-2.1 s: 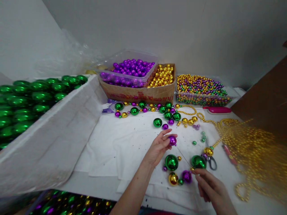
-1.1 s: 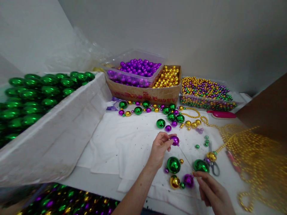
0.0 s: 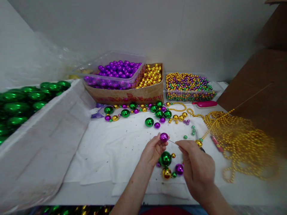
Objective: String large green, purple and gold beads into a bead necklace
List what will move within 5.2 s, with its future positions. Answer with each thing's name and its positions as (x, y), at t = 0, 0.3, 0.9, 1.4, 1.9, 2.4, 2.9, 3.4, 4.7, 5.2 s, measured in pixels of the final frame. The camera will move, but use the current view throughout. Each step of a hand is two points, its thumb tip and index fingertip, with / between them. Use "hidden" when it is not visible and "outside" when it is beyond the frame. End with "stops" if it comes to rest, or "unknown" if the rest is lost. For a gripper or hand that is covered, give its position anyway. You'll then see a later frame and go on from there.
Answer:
long beading needle: (173, 142) (173, 141) (170, 140) (170, 140) (169, 139) (154, 131) (161, 124) (207, 119) (198, 130) (183, 146)
large purple bead: (164, 138) (164, 138) (160, 136) (158, 136) (158, 136) (159, 134) (181, 141) (185, 143) (166, 157) (166, 157)
small green bead: (185, 137) (185, 137) (185, 137) (185, 137) (185, 137) (185, 137) (185, 137) (185, 137) (186, 136) (171, 127)
left hand: (161, 134)/(164, 136) (161, 134)/(164, 135) (158, 133)/(161, 133) (155, 132)/(160, 134) (155, 133)/(159, 134) (155, 128)/(161, 125) (167, 124)/(177, 117) (178, 166)/(175, 142) (187, 139)/(189, 137) (171, 127)/(171, 126)
right hand: (185, 152)/(176, 146) (180, 149)/(173, 144) (178, 149)/(170, 143) (179, 150)/(171, 143) (176, 147)/(168, 143) (172, 139)/(168, 137) (177, 135)/(174, 138) (204, 123)/(199, 125) (205, 147)/(203, 147) (194, 158)/(189, 160)

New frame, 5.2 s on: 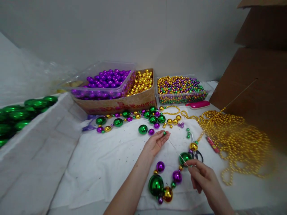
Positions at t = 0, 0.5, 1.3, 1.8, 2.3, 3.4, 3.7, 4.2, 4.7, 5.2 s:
long beading needle: (178, 152) (176, 155) (178, 143) (177, 150) (178, 150) (169, 144) (173, 139) (193, 137) (193, 140) (197, 135)
small green bead: (165, 133) (161, 136) (182, 152) (184, 162) (184, 163) (172, 163) (169, 164) stops
large gold bead: (170, 121) (170, 121) (175, 122) (165, 129) (167, 131) (176, 159) (175, 165) stops
left hand: (164, 133)/(165, 132) (162, 136)/(162, 133) (173, 124)/(174, 119) (164, 128)/(165, 128) (166, 131)/(166, 127) (163, 129)/(168, 131) (164, 126)/(169, 127) (149, 133)/(152, 132) (153, 144)/(154, 141) (173, 134)/(175, 132)
right hand: (188, 165)/(185, 167) (185, 166)/(182, 169) (187, 160)/(185, 161) (188, 164)/(185, 167) (188, 165)/(185, 167) (178, 150)/(175, 141) (179, 146)/(175, 149) (200, 153)/(195, 152) (201, 154)/(195, 153) (202, 152)/(197, 151)

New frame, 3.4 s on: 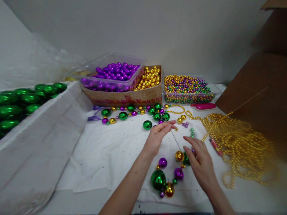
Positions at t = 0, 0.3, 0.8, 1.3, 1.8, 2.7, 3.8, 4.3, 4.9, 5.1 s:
long beading needle: (176, 140) (180, 136) (198, 137) (198, 139) (203, 135) (192, 131) (169, 155) (168, 156) (170, 149) (173, 148)
large gold bead: (179, 156) (178, 163) stops
large purple bead: (154, 143) (154, 143) (154, 143) (156, 143) (158, 140) (162, 135) stops
small purple bead: hidden hidden hidden hidden hidden (160, 130) (153, 137) (152, 138) (164, 137) (173, 149)
left hand: (171, 126)/(176, 128) (173, 123)/(177, 124) (154, 128)/(156, 128) (157, 140)/(158, 137) (177, 133)/(179, 131) (160, 130)/(162, 129) (152, 137)/(155, 135) (151, 136)/(156, 135) (152, 135)/(158, 137) (157, 136)/(158, 135)
right hand: (184, 148)/(181, 139) (185, 144)/(181, 147) (204, 153)/(199, 152) (205, 154)/(199, 153) (207, 152)/(201, 151) (198, 155)/(190, 150) (182, 175)/(177, 168) (181, 175)/(176, 168) (180, 165)/(177, 170) (182, 164)/(180, 168)

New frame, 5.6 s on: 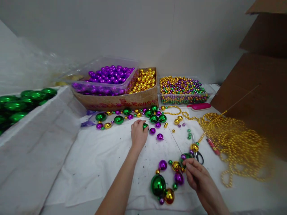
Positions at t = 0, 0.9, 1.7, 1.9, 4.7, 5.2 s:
long beading needle: (178, 147) (193, 140) (169, 153) (169, 158) hidden hidden
small purple bead: (183, 157) (196, 151) (180, 167) (178, 172) hidden hidden
large green bead: (145, 127) (142, 128) (146, 137) (144, 138) (153, 148) (155, 149)
left hand: (148, 127)/(148, 122) (147, 129)/(144, 123) (140, 133)/(149, 134) (139, 133)/(147, 135) (140, 142)/(153, 140) (142, 145)/(154, 141)
right hand: (187, 162)/(185, 164) (199, 157)/(197, 158) (184, 172)/(181, 177) (183, 175)/(180, 183) unknown

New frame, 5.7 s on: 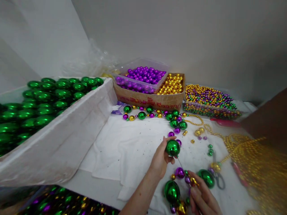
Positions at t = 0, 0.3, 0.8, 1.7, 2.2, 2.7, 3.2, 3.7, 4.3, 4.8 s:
partly strung bead necklace: (187, 197) (184, 198) (188, 198) (189, 192) (189, 195) (185, 197) (184, 198) (174, 196) (186, 194) (189, 197)
long beading needle: hidden (181, 167) (181, 163) (192, 142) (184, 159) (182, 157) (180, 158) (172, 154) (175, 130) (211, 141)
large purple bead: (180, 173) (180, 173) (180, 173) (180, 173) (180, 173) (180, 173) (180, 173) (180, 173) (180, 173) (167, 181)
large gold bead: (193, 181) hidden hidden (193, 166) (195, 177) (192, 177) (191, 178) hidden hidden hidden
small purple bead: hidden (190, 185) (189, 171) (201, 166) (202, 179) hidden hidden hidden (194, 167) hidden
large green bead: (173, 148) (172, 146) (177, 151) (164, 143) (161, 145) (161, 145) (161, 146) (162, 146) (199, 158) (207, 169)
left hand: (166, 138)/(176, 139) (162, 133)/(173, 135) (168, 137)/(181, 141) (160, 138)/(169, 138) (159, 142)/(166, 142) (158, 142)/(166, 143) (158, 142)/(166, 143) (160, 142)/(166, 143) (180, 130)/(186, 129) (199, 175)/(202, 158)

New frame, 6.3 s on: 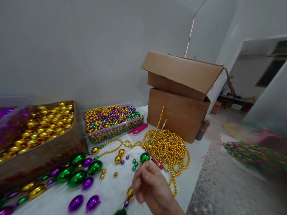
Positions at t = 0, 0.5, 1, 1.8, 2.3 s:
partly strung bead necklace: (130, 194) outside outside outside outside
long beading needle: (157, 140) (159, 160) (178, 149) (159, 148) (149, 155)
right hand: (144, 168)/(141, 175) (161, 158)/(161, 158) (175, 152)/(175, 153) (151, 177)/(149, 181) (146, 188)/(147, 192)

